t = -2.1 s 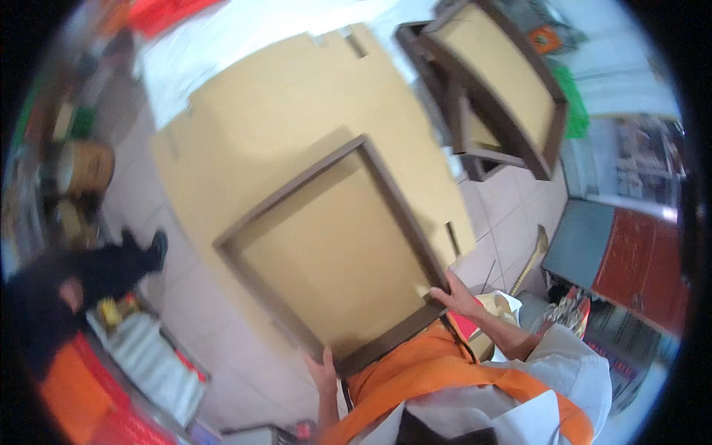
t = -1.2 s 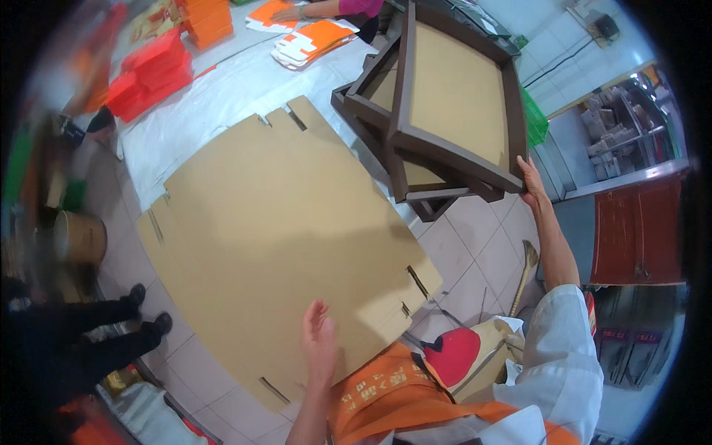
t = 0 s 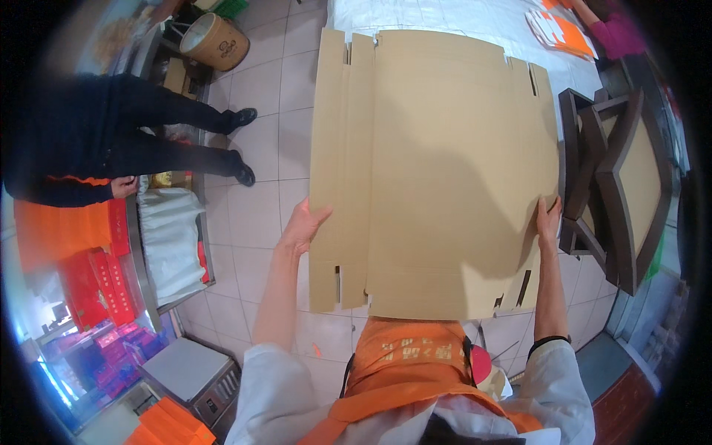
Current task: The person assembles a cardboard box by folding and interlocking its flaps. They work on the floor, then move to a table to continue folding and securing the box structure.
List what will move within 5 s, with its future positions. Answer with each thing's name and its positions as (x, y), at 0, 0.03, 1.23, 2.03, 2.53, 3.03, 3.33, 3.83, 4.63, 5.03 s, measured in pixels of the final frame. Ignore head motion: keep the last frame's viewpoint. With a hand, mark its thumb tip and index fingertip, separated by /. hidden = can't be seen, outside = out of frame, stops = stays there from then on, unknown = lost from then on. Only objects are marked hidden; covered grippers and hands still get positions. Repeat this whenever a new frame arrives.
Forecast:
brown cardboard tray box: (439, 172) (440, 172) (408, 180) (419, 195) (423, 199) (427, 198) (418, 188) (431, 186) (434, 181) (441, 195)
left hand: (334, 206)/(333, 197) (329, 211)/(329, 200) (332, 219)/(313, 203) (322, 303)/(343, 276) (343, 300)/(351, 290) (366, 300)/(368, 294) (359, 288)/(358, 283) (430, 277)/(461, 274) (436, 272)/(468, 271) (442, 281)/(464, 272)
right hand: (542, 197)/(558, 195) (542, 197)/(558, 195) (489, 209)/(501, 195) (503, 202)/(513, 178) (514, 283)/(503, 268) (505, 310)/(491, 298) (492, 294)/(485, 286) (462, 271)/(459, 259) (481, 320)/(468, 311) (477, 294)/(479, 280)

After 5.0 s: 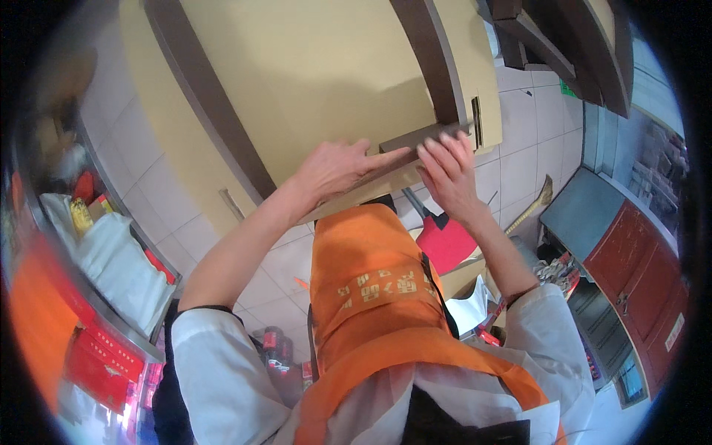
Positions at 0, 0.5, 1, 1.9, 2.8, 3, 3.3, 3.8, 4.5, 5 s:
brown cardboard tray box: (323, 61) (315, 65) (313, 70) (303, 83) (325, 150) (328, 149) (328, 152) stops
left hand: (365, 167)/(392, 143) (328, 183)/(312, 142) (343, 195)/(322, 182) (312, 278)/(296, 264) (205, 83)/(207, 90) (205, 86)/(198, 101) (204, 87)/(186, 99) (201, 108)/(181, 111) (198, 116)/(189, 103) (202, 110)/(196, 100)
right hand: (424, 167)/(415, 148) (419, 155)/(404, 131) (414, 160)/(409, 145) (444, 211)/(446, 192) outside/(377, 6) outside/(393, 7) outside (389, 12)/(393, 2) stops

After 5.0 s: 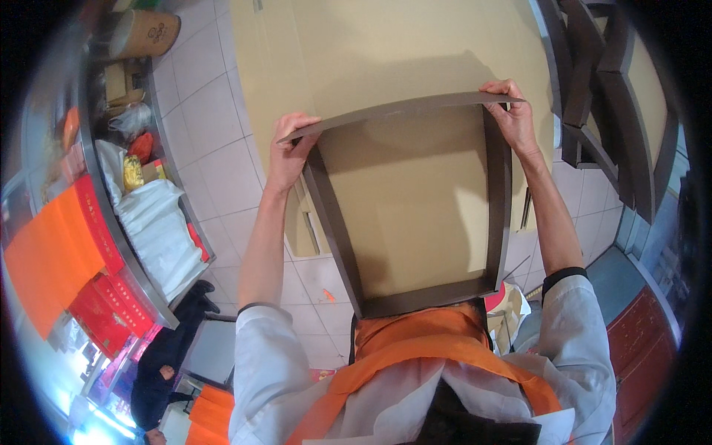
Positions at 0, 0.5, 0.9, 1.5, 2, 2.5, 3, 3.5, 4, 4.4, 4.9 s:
brown cardboard tray box: (409, 200) (415, 206) (414, 210) (412, 206) (412, 208) (400, 190) (437, 88) hidden (665, 130) (665, 130) hidden
die-cut cardboard box sheet: (389, 65) (389, 65) (389, 65) (389, 65) (389, 65) (389, 65) (389, 65) (389, 65) (389, 65) (414, 88) (400, 87)
left hand: (317, 132)/(315, 122) (318, 152)/(312, 139) (334, 152)/(324, 118) (340, 132)/(325, 122) (324, 127)/(326, 121) (312, 197)/(287, 175) (349, 263)/(316, 234) (470, 185)/(462, 141) (301, 186)/(284, 175) (283, 166)/(261, 163) (292, 166)/(265, 166)
right hand: (484, 99)/(486, 90) (485, 123)/(487, 112) (481, 130)/(465, 90) (468, 101)/(466, 91) (486, 99)/(474, 88) (506, 173)/(519, 155) (536, 252)/(554, 231) unknown

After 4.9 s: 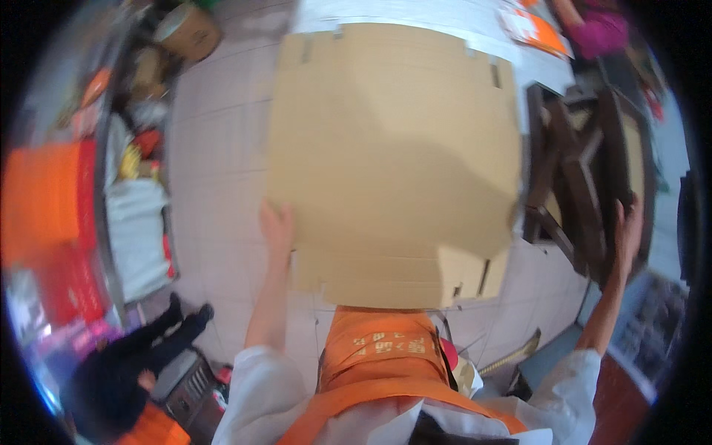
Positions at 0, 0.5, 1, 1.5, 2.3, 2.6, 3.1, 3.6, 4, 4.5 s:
brown cardboard tray box: (623, 178) (613, 196) stops
die-cut cardboard box sheet: (395, 161) (397, 167) (399, 166) (348, 178) (367, 178) (372, 184) (381, 203) (371, 203) (386, 188) (385, 188)
left hand: (287, 207)/(263, 201) (287, 211)/(271, 199) (288, 190)/(283, 178) (218, 259)/(219, 240) (295, 220)/(270, 204) (302, 226)/(284, 205) (293, 279)/(307, 261) (291, 289)/(301, 267) (326, 274)/(321, 269) (373, 277)/(402, 269)
right hand: (623, 199)/(634, 191) (504, 233)/(515, 232) (497, 234)/(513, 226) (497, 237)/(491, 225) (450, 216)/(455, 205) (452, 222)/(462, 203) (466, 213)/(476, 190) (466, 218)/(476, 196) (483, 277)/(470, 264) (438, 268)/(443, 266)

